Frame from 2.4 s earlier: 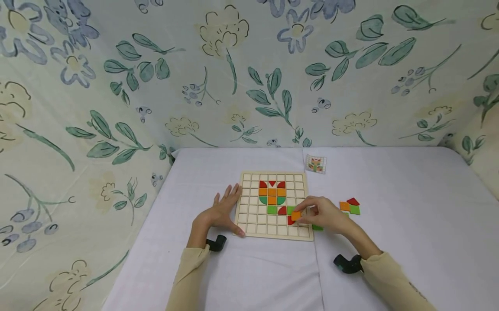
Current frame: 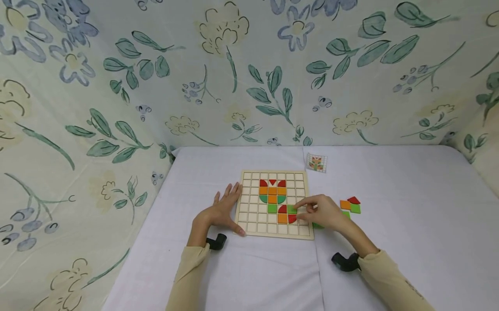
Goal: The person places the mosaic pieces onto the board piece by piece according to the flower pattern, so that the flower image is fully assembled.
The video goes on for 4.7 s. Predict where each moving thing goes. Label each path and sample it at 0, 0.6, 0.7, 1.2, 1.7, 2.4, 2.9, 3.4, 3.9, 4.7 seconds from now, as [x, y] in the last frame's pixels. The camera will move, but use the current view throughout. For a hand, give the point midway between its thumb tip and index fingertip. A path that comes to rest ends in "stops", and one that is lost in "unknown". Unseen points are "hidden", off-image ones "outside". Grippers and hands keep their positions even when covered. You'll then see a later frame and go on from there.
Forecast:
green square tile: [343, 217] [343, 217] [343, 217] [342, 218] [339, 214] [337, 212] [336, 212] [334, 212] [326, 210] [278, 215]
right hand: [301, 215] [348, 214] [350, 218] [350, 222] [346, 219] [343, 216] [341, 216] [341, 215] [331, 213] [283, 217]

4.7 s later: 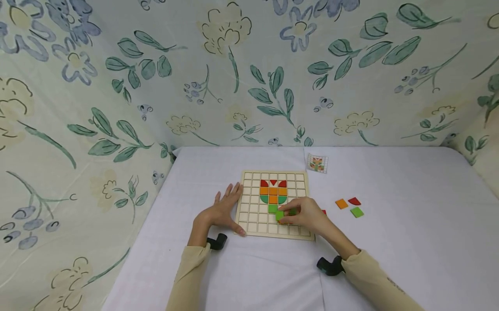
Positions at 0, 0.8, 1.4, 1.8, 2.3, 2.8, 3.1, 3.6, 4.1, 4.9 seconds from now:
green square tile: [318, 225] [318, 225] [318, 225] [318, 225] [318, 225] [318, 225] [319, 224] [319, 222] [318, 220] [292, 220]
right hand: [284, 217] [279, 220] [279, 220] [287, 216] [318, 212] [324, 225] [323, 227] [325, 225] [323, 222] [296, 223]

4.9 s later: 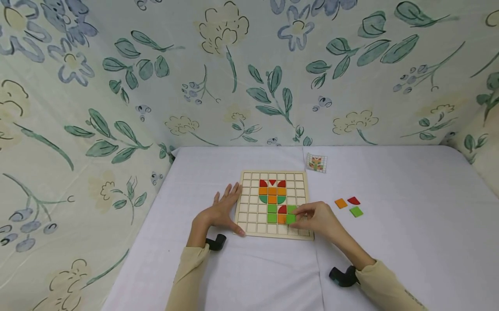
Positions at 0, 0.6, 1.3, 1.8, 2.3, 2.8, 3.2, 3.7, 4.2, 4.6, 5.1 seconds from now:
green square tile: [291, 219] [274, 227] stops
right hand: [295, 222] [277, 232] [278, 232] [278, 230] [310, 210] [325, 211] [324, 210] [321, 208] stops

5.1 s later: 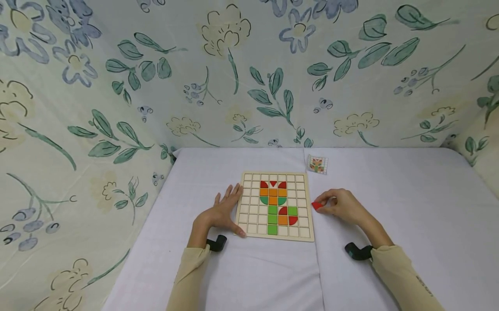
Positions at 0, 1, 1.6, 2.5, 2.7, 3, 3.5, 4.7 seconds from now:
red quarter-circle tile: [317, 205] [314, 200] [285, 204] [264, 210] stops
right hand: [322, 208] [322, 202] [291, 206] [268, 211] [268, 211] [267, 212] [285, 206] [345, 206]

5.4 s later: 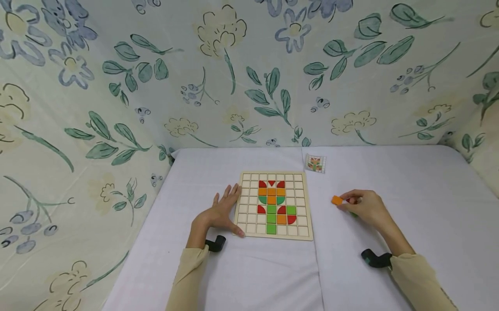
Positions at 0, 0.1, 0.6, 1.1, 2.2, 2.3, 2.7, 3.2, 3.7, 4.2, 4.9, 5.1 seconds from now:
orange square tile: [337, 200] [336, 199] [322, 200] [282, 209] [262, 217] stops
right hand: [346, 204] [345, 203] [329, 203] [289, 211] [267, 220] [267, 220] [266, 219] [297, 206] [351, 201] [360, 212] [357, 215] [357, 215]

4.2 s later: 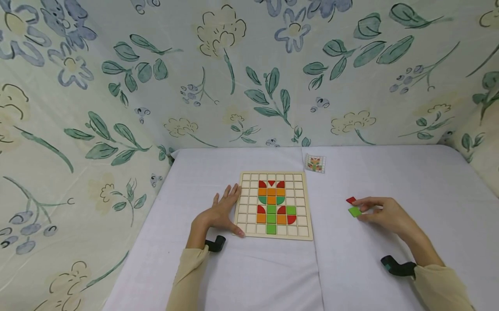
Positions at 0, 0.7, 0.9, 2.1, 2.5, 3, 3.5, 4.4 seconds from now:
green square tile: [355, 212] [349, 212] [350, 211] [307, 203] [270, 208] [255, 208] stops
right hand: [360, 212] [357, 215] [357, 215] [312, 205] [273, 210] [257, 210] [257, 210] [300, 197]

